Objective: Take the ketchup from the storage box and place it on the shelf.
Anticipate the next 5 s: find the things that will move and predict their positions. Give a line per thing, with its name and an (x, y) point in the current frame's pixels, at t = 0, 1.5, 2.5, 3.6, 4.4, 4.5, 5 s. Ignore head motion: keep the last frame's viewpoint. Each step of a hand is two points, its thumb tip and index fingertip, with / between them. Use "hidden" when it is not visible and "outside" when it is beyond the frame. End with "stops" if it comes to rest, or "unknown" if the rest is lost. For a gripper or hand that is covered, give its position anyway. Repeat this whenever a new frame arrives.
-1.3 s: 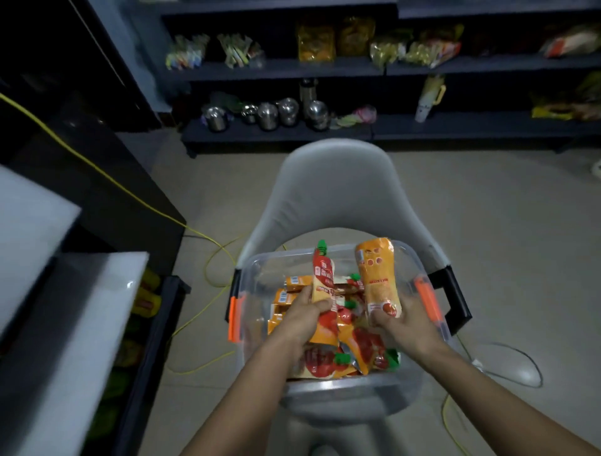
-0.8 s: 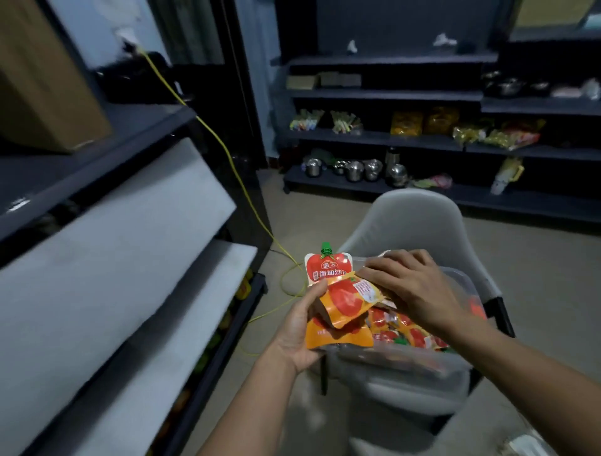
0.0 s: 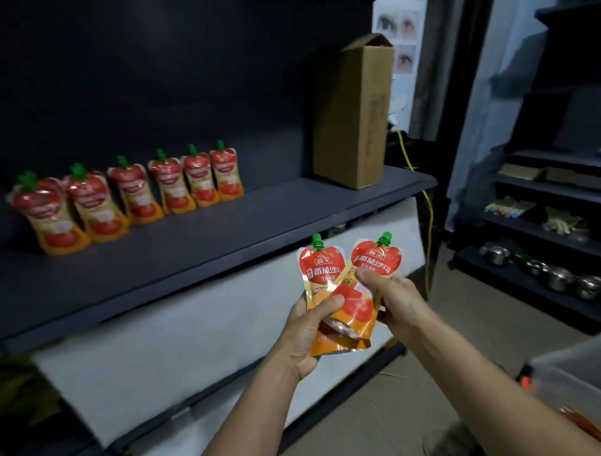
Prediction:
red and orange ketchup pouch: (324, 296) (138, 205) (139, 198) stops
red and orange ketchup pouch: (362, 288) (188, 196) (175, 189) stops
left hand: (352, 303)/(342, 290) (141, 186)/(136, 182) (138, 181)/(134, 173) (202, 229)/(195, 211) (551, 439)/(532, 404) outside/(581, 438) outside
right hand: (354, 273)/(355, 276) (179, 172)/(192, 183) (175, 168)/(179, 177) (222, 228)/(227, 208) outside/(595, 444) outside outside

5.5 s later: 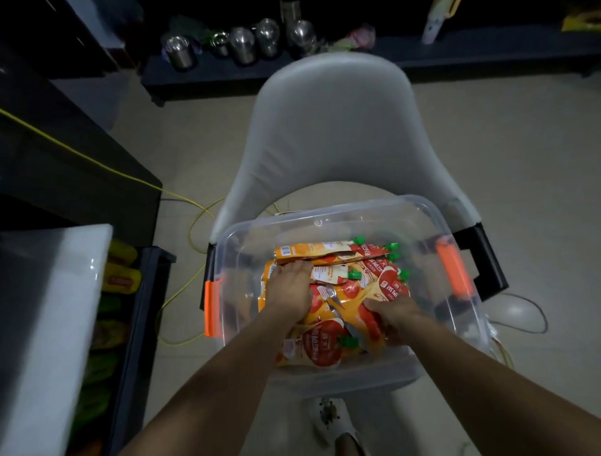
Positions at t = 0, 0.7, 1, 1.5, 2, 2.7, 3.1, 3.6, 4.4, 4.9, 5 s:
red and orange ketchup pouch: hidden (297, 282) (284, 334) outside hidden hidden hidden hidden hidden hidden hidden
red and orange ketchup pouch: (380, 299) (369, 288) (370, 343) hidden hidden hidden hidden hidden hidden hidden hidden
left hand: (311, 283)/(311, 259) (306, 277)/(307, 276) (292, 362)/(286, 340) unknown
right hand: (361, 303)/(382, 308) (344, 294)/(355, 287) (342, 377)/(345, 341) unknown

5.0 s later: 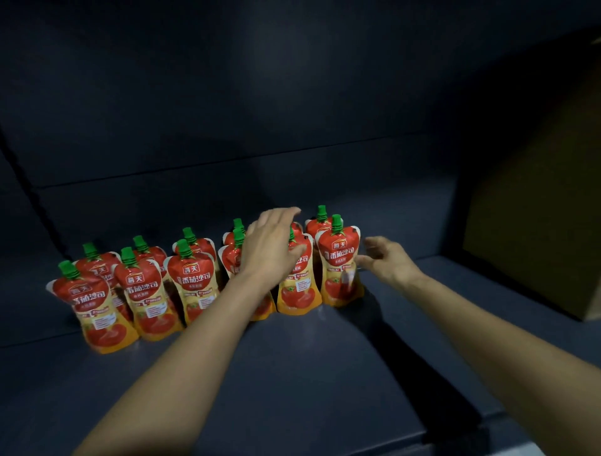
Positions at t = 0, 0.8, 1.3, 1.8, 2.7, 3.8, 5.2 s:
left hand: (304, 246)/(297, 206) outside unknown
right hand: (354, 259)/(365, 240) outside unknown

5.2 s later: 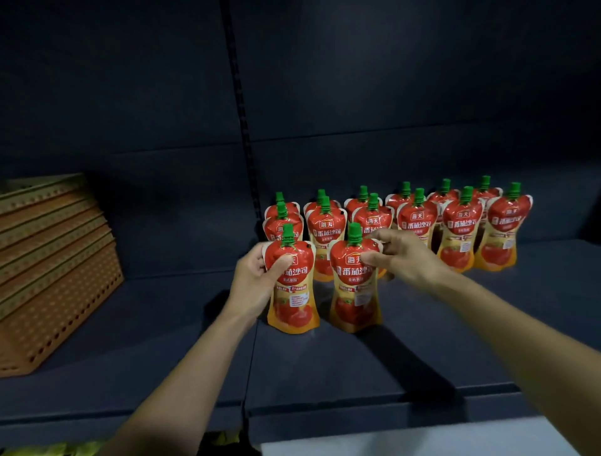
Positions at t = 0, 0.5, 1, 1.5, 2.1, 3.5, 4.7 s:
red and orange ketchup pouch: (291, 285) (287, 269) (284, 262) (284, 262) (280, 255) stops
red and orange ketchup pouch: (355, 283) (341, 270) (329, 259) (329, 259) (334, 260) stops
left hand: (292, 256)/(288, 247) (289, 240)/(289, 234) (285, 236)/(284, 230) (287, 235)/(283, 229) (347, 311)/(324, 261) unknown
right hand: (362, 253)/(359, 251) (350, 239)/(348, 249) (337, 231)/(336, 239) (338, 231)/(340, 241) (396, 310)/(403, 274) unknown

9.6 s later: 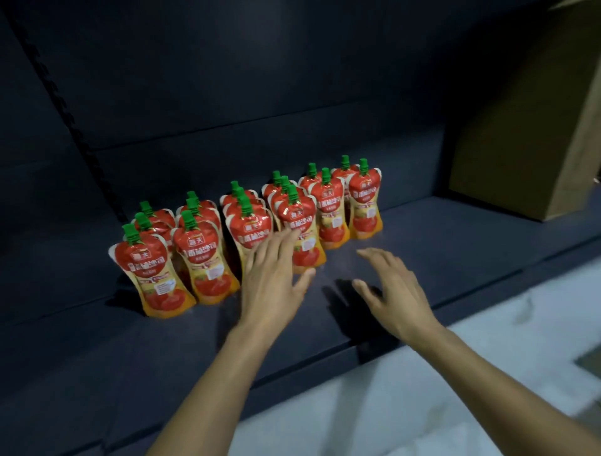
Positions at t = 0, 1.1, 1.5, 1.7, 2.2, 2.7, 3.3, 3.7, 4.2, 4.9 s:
red and orange ketchup pouch: hidden outside outside outside outside outside outside (574, 329) (378, 224) (358, 227)
red and orange ketchup pouch: hidden outside outside outside outside outside outside outside (456, 228) (402, 221)
left hand: (313, 267)/(296, 228) outside outside outside outside outside outside outside/(596, 320) (390, 218)/(381, 210) (358, 204)/(352, 191)

